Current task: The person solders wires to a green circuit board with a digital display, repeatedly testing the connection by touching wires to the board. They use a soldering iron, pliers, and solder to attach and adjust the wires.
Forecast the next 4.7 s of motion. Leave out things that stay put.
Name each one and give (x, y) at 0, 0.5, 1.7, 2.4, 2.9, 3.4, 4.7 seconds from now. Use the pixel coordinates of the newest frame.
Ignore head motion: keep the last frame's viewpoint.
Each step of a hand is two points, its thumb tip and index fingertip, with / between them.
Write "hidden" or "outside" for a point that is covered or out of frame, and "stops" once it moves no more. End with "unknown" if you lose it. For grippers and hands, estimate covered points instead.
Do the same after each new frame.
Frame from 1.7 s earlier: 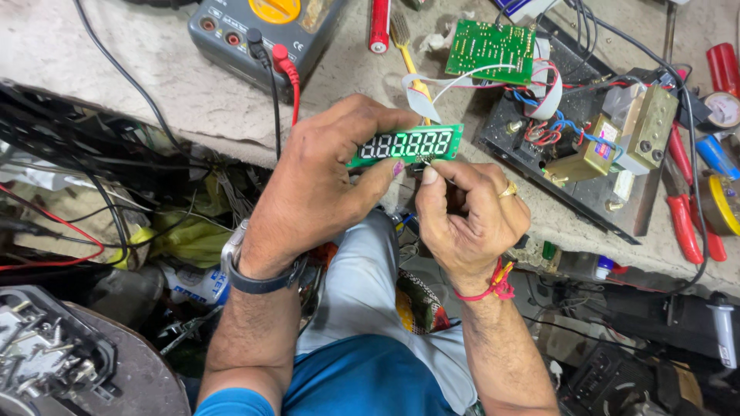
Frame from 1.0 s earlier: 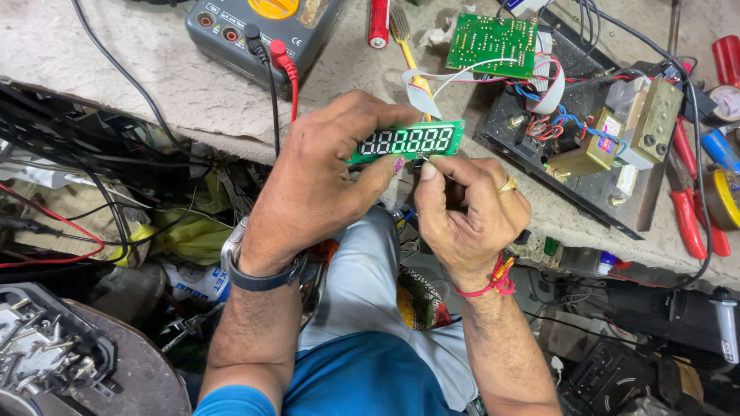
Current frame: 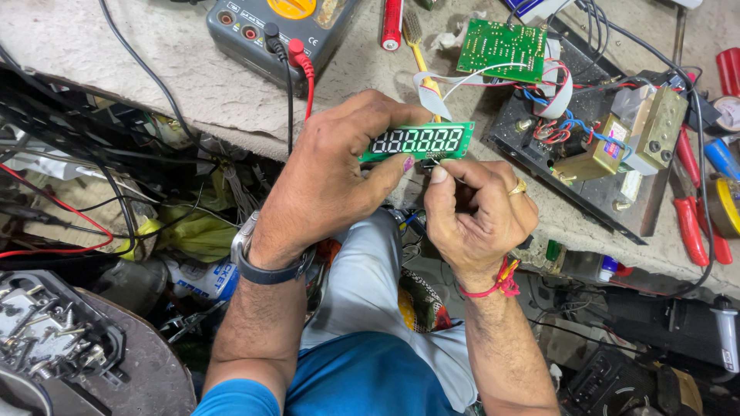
thin white wire: (447, 95) (448, 96) (446, 97) (447, 97) (447, 97) (449, 97) (515, 229)
square green circuit board: (502, 51) (502, 51) (502, 51) (502, 51) (502, 51) (502, 51) (557, 53)
left hand: (403, 161)/(422, 118) (405, 161)/(425, 118) (404, 162)/(423, 122) (404, 161)/(424, 117) (404, 162)/(425, 118) (405, 162)/(426, 121) (558, 85)/(530, 41)
right hand: (438, 166)/(448, 167) (436, 166)/(448, 168) (440, 166)/(450, 168) (442, 166)/(453, 168) (441, 167)/(451, 169) (442, 167)/(452, 169) (498, 320)/(565, 296)

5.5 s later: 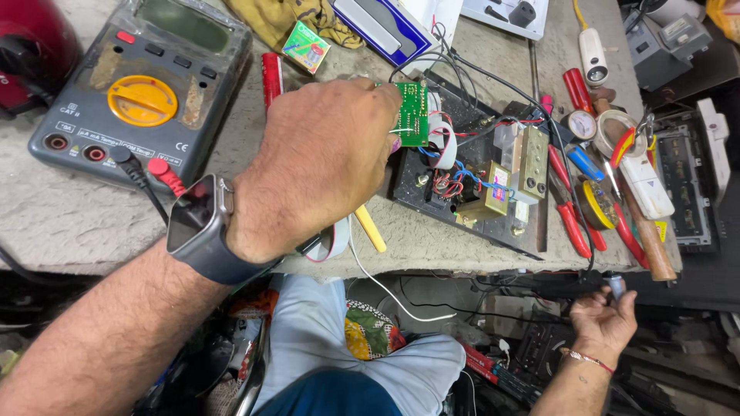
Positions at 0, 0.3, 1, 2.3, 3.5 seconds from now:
square green circuit board: (399, 113) (391, 116) (383, 121) (392, 124) (395, 127)
grey-handled soldering iron: (616, 283) (671, 360) outside (579, 44) (557, 52)
left hand: (376, 142)/(372, 127) (374, 143)/(370, 129) (363, 160)/(368, 139) (372, 156)/(372, 146) (378, 160)/(375, 149)
right hand: (647, 288)/(623, 277) (723, 393)/(669, 373) outside outside/(575, 38) (561, 8)/(550, 35)

